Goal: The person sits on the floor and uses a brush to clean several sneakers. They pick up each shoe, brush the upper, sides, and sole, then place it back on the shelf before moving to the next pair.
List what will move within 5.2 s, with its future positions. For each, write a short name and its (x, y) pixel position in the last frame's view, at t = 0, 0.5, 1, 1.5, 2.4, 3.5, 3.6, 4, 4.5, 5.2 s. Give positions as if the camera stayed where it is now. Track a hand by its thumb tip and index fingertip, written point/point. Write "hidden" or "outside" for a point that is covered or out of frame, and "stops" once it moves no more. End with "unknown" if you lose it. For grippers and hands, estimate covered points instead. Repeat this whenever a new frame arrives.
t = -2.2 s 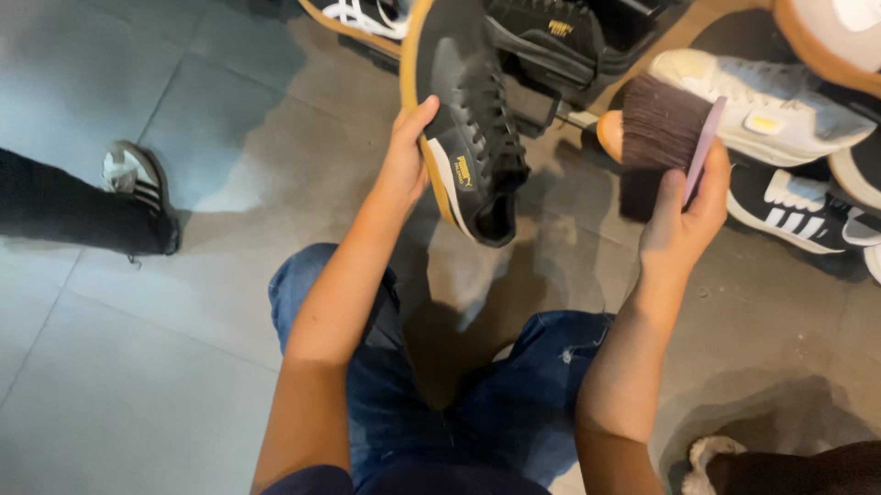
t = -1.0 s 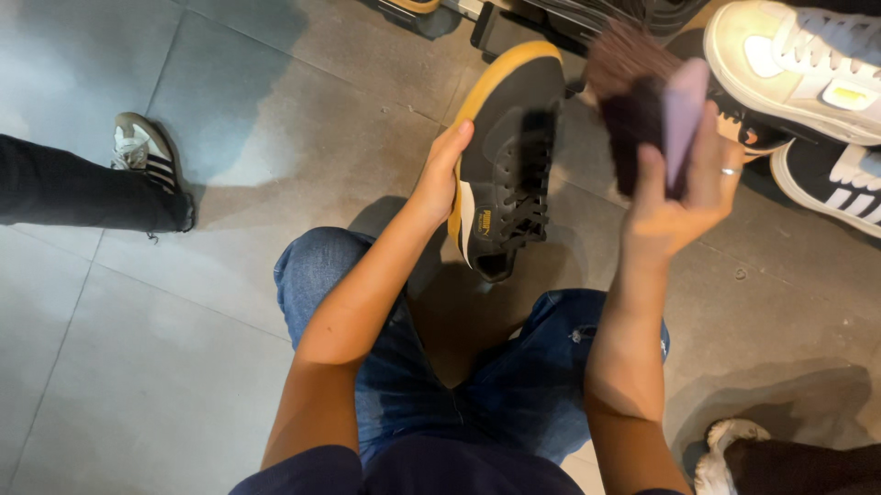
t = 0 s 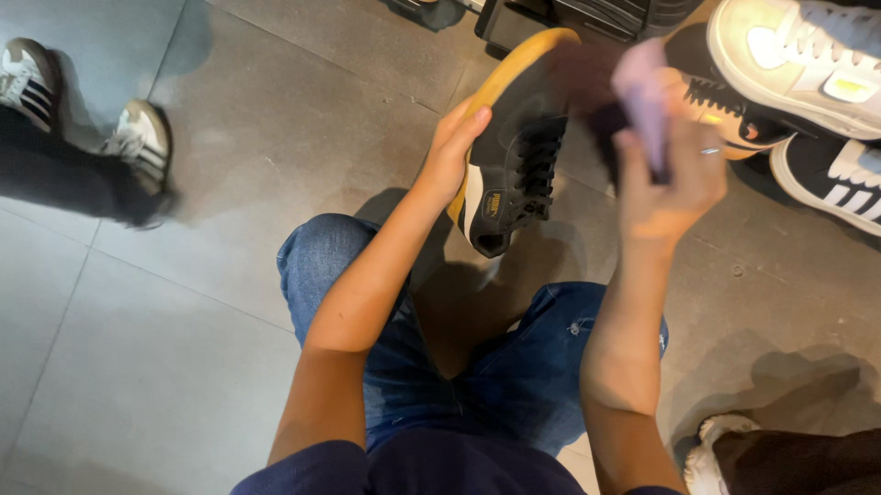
black Puma sneaker with gum sole: (512, 140) (512, 132) (512, 139) (441, 120) (464, 142) (431, 134) (432, 134) (449, 124) (459, 102) (452, 93)
lilac brush with brown bristles: (622, 107) (662, 96) (669, 105) (593, 130) (610, 123) (578, 133) (568, 160) (619, 130) (663, 119) (646, 118)
left hand: (488, 118)/(506, 107) (481, 116)/(501, 106) (466, 119)/(484, 125) (364, 86)/(421, 61) (396, 89)/(443, 70) (341, 78)/(385, 60) (343, 77)/(387, 59) (353, 86)/(418, 51) (341, 94)/(390, 56) (392, 93)/(418, 63)
right hand: (624, 136)/(671, 118) (660, 124)/(719, 91) (673, 127)/(725, 89) (591, 157)/(618, 119) (614, 146)/(659, 101) (585, 155)/(615, 111) (582, 180)/(601, 128) (629, 139)/(654, 97) (672, 139)/(729, 109) (637, 127)/(689, 96)

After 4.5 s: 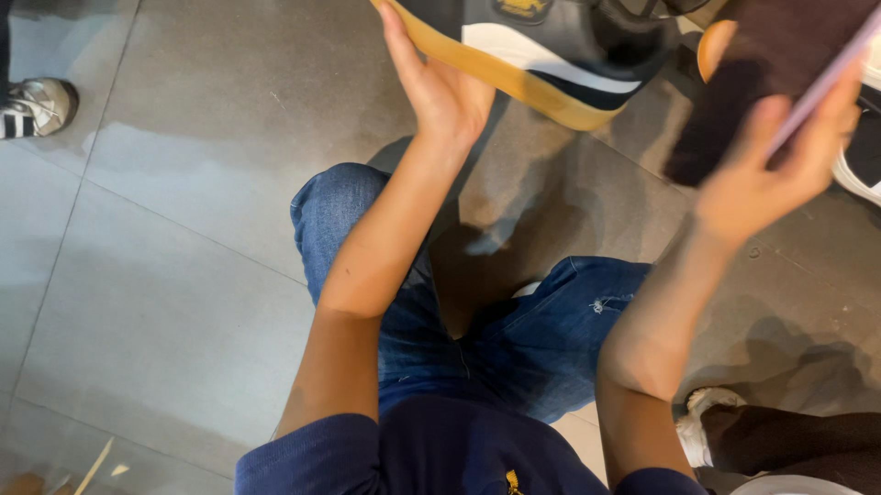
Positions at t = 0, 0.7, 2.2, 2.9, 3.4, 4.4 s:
black Puma sneaker with gum sole: (523, 41) (516, 29) (538, 49) (507, 63) (578, 111) (552, 148)
lilac brush with brown bristles: (771, 83) (743, 79) (773, 92) (753, 87) (762, 90) (657, 102)
left hand: (384, 19)/outside (445, 23)/outside (482, 42)/(480, 24) outside (569, 86)/(574, 84) (535, 54)/(541, 48)
right hand: (777, 109)/(862, 77) (725, 90)/(809, 57) (734, 110)/(854, 82) (737, 113)/(813, 66) (738, 107)/(827, 67) (650, 133)/(709, 93)

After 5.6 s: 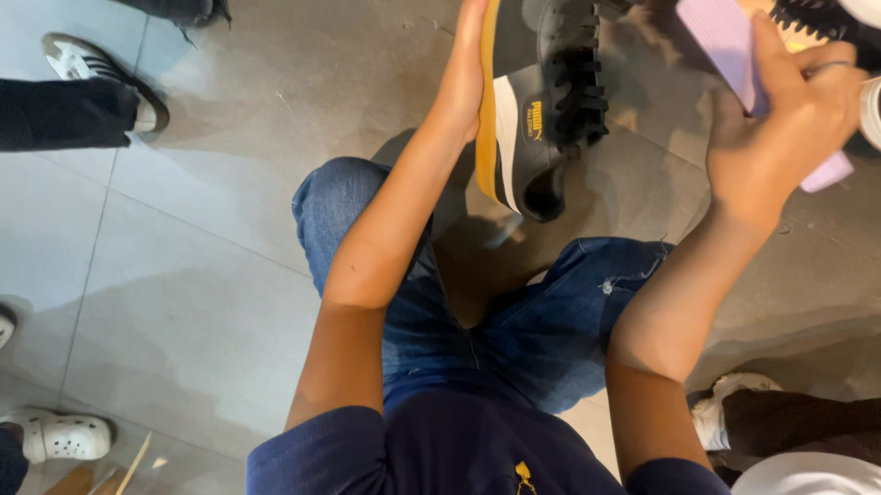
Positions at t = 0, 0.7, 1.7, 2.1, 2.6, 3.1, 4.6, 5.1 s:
black Puma sneaker with gum sole: (541, 89) (541, 58) (557, 67) (584, 88) (502, 46) (477, 15) (533, 84) (566, 75)
lilac brush with brown bristles: (730, 62) (605, 96) (782, 13) (807, 16) (630, 77) (745, 34) (610, 108) (673, 87)
left hand: (483, 2)/(524, 7) outside (474, 6)/outside (532, 29)/(585, 53) outside (350, 30)/outside (481, 4)/(538, 9) (516, 24)/(569, 53)
right hand: (719, 98)/(758, 26) (624, 120)/(650, 70) (766, 50)/outside (783, 52)/outside (645, 109)/(680, 40) (729, 72)/(828, 6) (622, 112)/(608, 63) (686, 90)/(676, 32)

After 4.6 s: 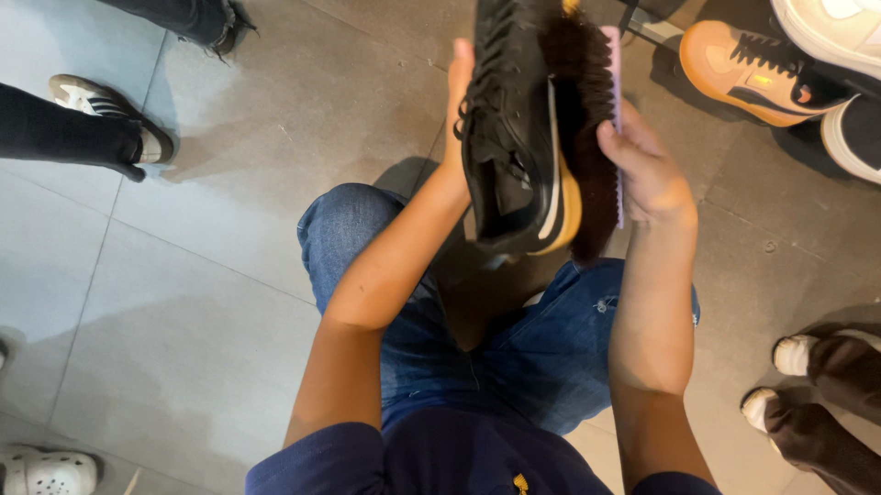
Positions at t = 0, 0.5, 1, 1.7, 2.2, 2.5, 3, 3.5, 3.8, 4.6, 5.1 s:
black Puma sneaker with gum sole: (516, 117) (546, 109) (554, 92) (569, 106) (579, 141) (588, 122) (589, 152) (602, 140) (591, 141) (582, 90) (562, 60)
lilac brush with brown bristles: (586, 138) (641, 118) (655, 104) (709, 96) (682, 105) (792, 83) (730, 99) (819, 67) (743, 74) (661, 102) (619, 104)
left hand: (466, 48)/(518, 51) (498, 64)/(548, 89) (514, 94)/(538, 84) (533, 110)/(545, 80) (538, 156)/(557, 139) (537, 154)/(557, 147) (562, 168)/(571, 158) (560, 166)/(574, 139) (559, 161)/(573, 124) (558, 126)/(552, 106) (533, 104)/(532, 99)
right hand: (597, 140)/(583, 98) (652, 121)/(641, 70) (664, 132)/(676, 87) (707, 121)/(762, 82) (693, 129)/(742, 82) (776, 116)/(848, 75) (722, 121)/(796, 70) (805, 94)/outside (733, 108)/(805, 61) (650, 137)/(706, 88) (629, 135)/(663, 96)

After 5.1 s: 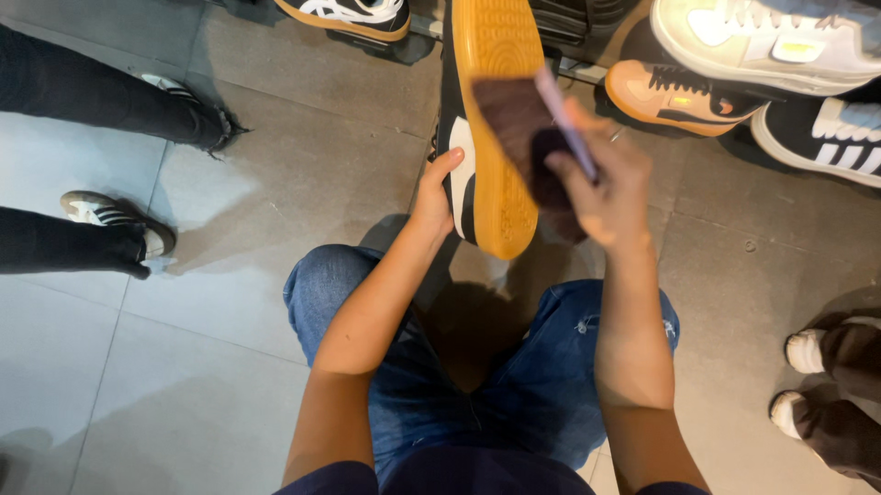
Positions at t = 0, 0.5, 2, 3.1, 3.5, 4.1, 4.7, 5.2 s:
black Puma sneaker with gum sole: (489, 117) (460, 104) (405, 97) (411, 108) (415, 116) (415, 117) (424, 123) (432, 127)
lilac brush with brown bristles: (540, 144) (549, 126) (510, 153) (513, 139) (516, 140) (517, 142) (518, 152) (525, 155)
left hand: (471, 155)/(472, 151) (435, 148)/(453, 130) (380, 128)/(396, 104) (377, 129)/(399, 109) (378, 130)/(402, 111) (379, 130)/(403, 110) (386, 131)/(410, 113) (393, 136)/(416, 116)
right hand: (555, 168)/(572, 132) (560, 144)/(584, 101) (528, 173)/(540, 133) (533, 158)/(549, 112) (533, 158)/(549, 111) (532, 158)/(550, 111) (517, 173)/(559, 131) (516, 171)/(548, 133)

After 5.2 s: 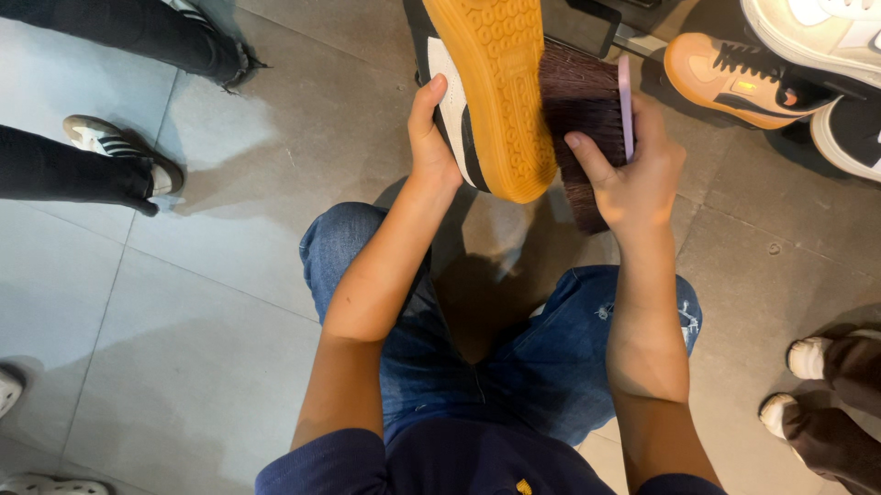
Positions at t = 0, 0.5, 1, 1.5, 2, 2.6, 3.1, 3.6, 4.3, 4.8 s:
black Puma sneaker with gum sole: (486, 83) (495, 83) (493, 83) (493, 83) (495, 83) (507, 85) (515, 89) (521, 94) (544, 107) (569, 120)
lilac brush with brown bristles: (588, 127) (612, 122) (580, 130) (580, 124) (585, 118) (598, 119) (603, 116) (636, 114) (671, 108) (664, 117)
left hand: (442, 88)/(469, 67) (459, 98)/(478, 77) (464, 100)/(473, 70) (468, 97)/(476, 69) (472, 99)/(476, 66) (490, 112)/(472, 63) (496, 115)/(483, 72) (504, 121)/(487, 67) (501, 124)/(522, 111) (516, 141)/(543, 135)
right hand: (575, 143)/(618, 103) (599, 132)/(643, 115) (565, 149)/(600, 139) (569, 140)/(606, 128) (576, 132)/(619, 124) (583, 131)/(614, 112) (591, 126)/(621, 126) (621, 118)/(652, 94) (644, 117)/(696, 107) (669, 134)/(729, 93)

